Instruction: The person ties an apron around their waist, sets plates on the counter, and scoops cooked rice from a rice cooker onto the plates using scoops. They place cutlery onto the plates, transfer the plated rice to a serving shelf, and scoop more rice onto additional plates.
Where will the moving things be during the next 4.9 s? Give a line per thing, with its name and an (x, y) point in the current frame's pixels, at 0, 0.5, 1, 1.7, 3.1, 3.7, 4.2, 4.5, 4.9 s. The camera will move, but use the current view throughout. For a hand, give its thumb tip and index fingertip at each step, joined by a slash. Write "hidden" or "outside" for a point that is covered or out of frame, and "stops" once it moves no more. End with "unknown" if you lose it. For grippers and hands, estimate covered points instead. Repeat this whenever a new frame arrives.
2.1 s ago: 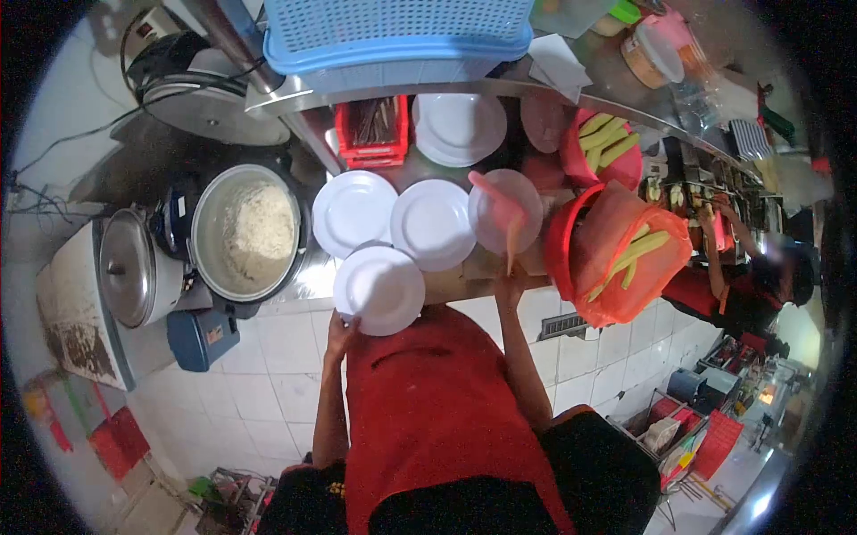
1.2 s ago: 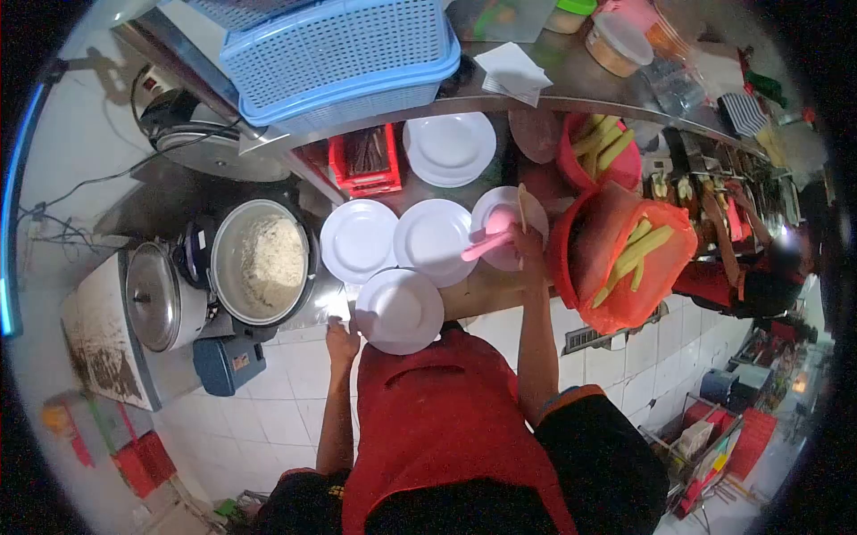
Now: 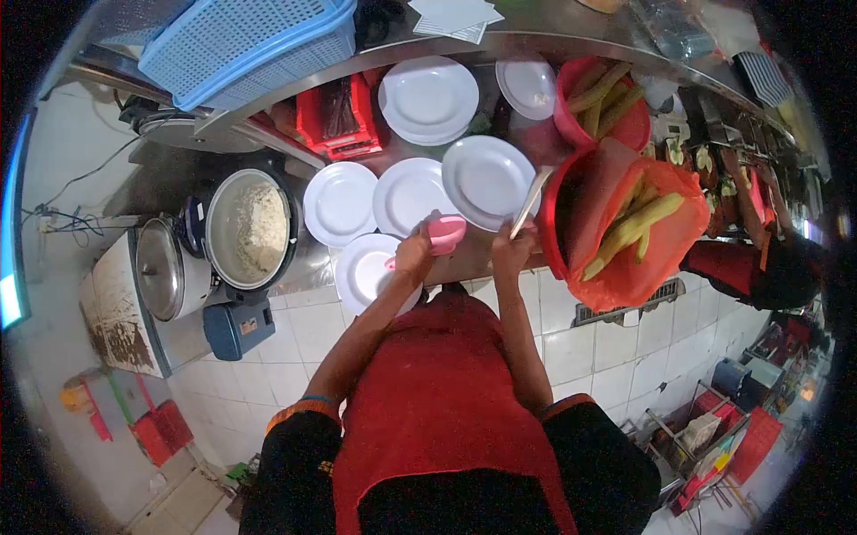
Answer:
pink rice scoop: (441, 237) (490, 273) (445, 281) (380, 273) (363, 282) (403, 290) (342, 259) (266, 247) (250, 221)
cream rice paddle: (530, 201) (520, 181) (434, 172) (492, 192) (443, 230) (423, 251) (422, 232) (368, 234) (351, 269)
white plate: (376, 276) (376, 276) (376, 276) (376, 276) (356, 286) (392, 278) stops
white plate: (414, 198) (470, 234) (481, 236) stops
white plate: (490, 183) (479, 185) (410, 187) (416, 182) stops
left hand: (436, 249)/(426, 222) (478, 273)/(484, 257) (434, 282)/(439, 261) (377, 291)/(364, 263) (356, 297)/(349, 264) (396, 300)/(394, 273) (352, 284)/(338, 259) (272, 262)/(262, 264) (252, 221)/(243, 222)
right hand: (504, 222)/(514, 221) (516, 209)/(519, 205) (445, 197)/(449, 191) (494, 229)/(504, 213) (445, 251)/(458, 245) (426, 269)/(437, 270) (428, 257)/(440, 260) (380, 255)/(389, 257) (349, 282)/(356, 284)

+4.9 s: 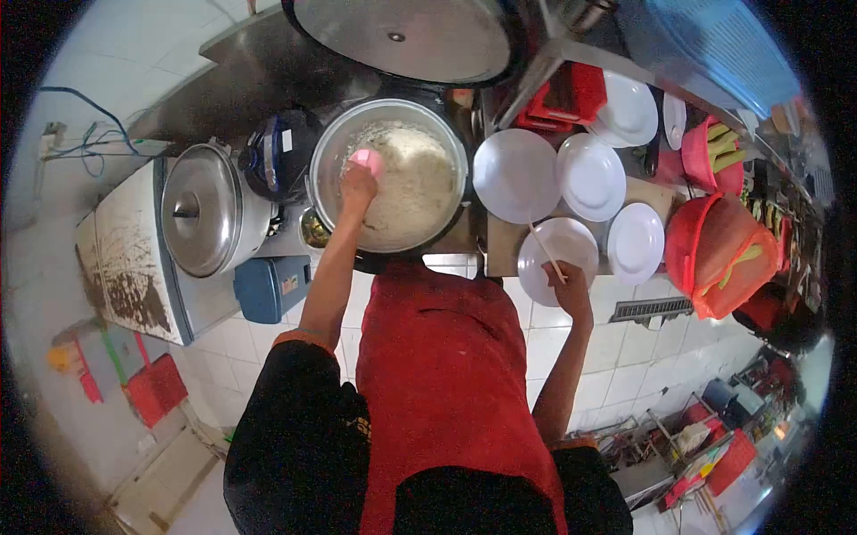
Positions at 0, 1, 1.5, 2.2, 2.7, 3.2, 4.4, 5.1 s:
pink rice scoop: (366, 165) (397, 140) (421, 148) (401, 218) (367, 183) (395, 154) (357, 179) (360, 186)
cream rice paddle: (546, 253) (495, 327) (480, 314) (468, 290) (431, 204) (435, 165) (386, 177) (374, 162)
left hand: (372, 166)/(353, 165) (404, 151)/(400, 138) (416, 153)/(417, 143) (386, 211)/(379, 210) (360, 173)/(346, 189) (378, 151)/(378, 168) (362, 176)/(360, 190) (352, 182)/(355, 206)
right hand: (547, 266)/(545, 268) (487, 346)/(484, 345) (477, 335)/(476, 337) (475, 312)/(476, 307) (443, 236)/(441, 247) (444, 196)/(434, 212) (397, 199)/(400, 228) (382, 174)/(394, 210)

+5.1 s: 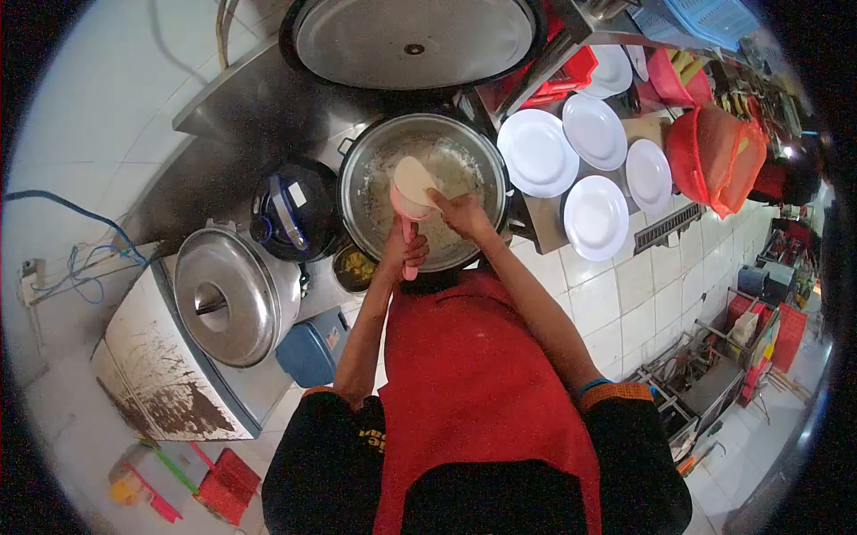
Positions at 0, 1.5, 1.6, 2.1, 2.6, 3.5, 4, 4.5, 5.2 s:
pink rice scoop: (408, 211) (410, 208) (405, 203) (390, 185) (516, 166) (446, 146) (441, 194) (432, 229) (421, 206)
cream rice paddle: (418, 183) (423, 184) (425, 176) (428, 189) (579, 205) (607, 204) (580, 216) (590, 223) (435, 185)
left hand: (397, 211)/(412, 233) (402, 208)/(418, 228) (401, 208)/(418, 227) (386, 201)/(408, 213) (497, 166)/(506, 191) (433, 157)/(431, 171) (437, 202)/(428, 187) (417, 231)/(412, 228) (420, 193)/(423, 209)
right hand: (431, 192)/(453, 223) (443, 191)/(466, 216) (442, 190)/(466, 215) (450, 202)/(473, 228) (584, 217)/(582, 249) (607, 222)/(593, 241) (581, 236)/(572, 251) (588, 244)/(576, 256) (455, 203)/(461, 235)

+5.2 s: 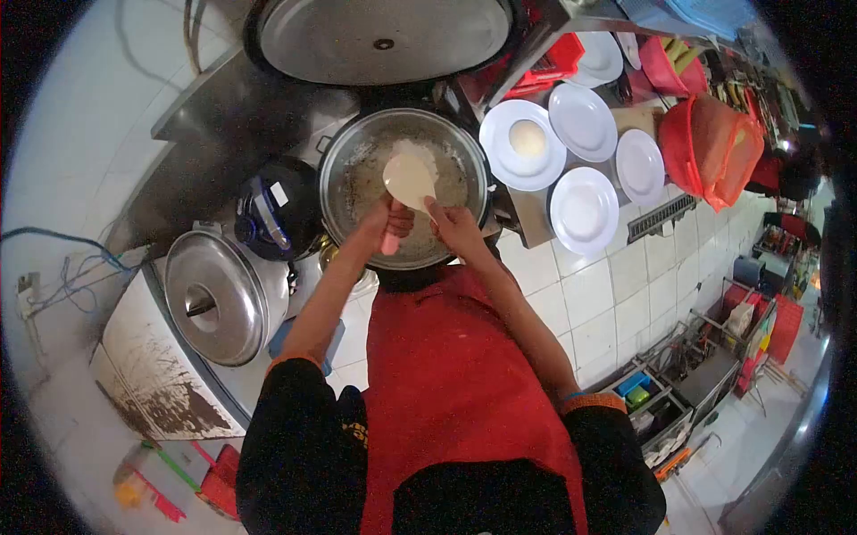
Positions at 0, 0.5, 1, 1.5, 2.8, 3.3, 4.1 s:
pink rice scoop: (399, 203) (398, 205) (390, 202) (371, 194) (379, 206) (428, 206) (590, 200)
cream rice paddle: (411, 183) (402, 183) (387, 181) (389, 194) (385, 185) (507, 156) (619, 228)
left hand: (398, 190)/(401, 206) (386, 205)/(402, 226) (382, 207)/(398, 224) (363, 203)/(383, 215) (374, 213)/(390, 228) (419, 211)/(426, 236) (581, 202)/(566, 195)
right hand: (431, 201)/(439, 233) (418, 189)/(443, 217) (399, 193)/(422, 214) (412, 204)/(431, 212) (402, 193)/(427, 212) (524, 175)/(520, 205) (606, 235)/(600, 237)

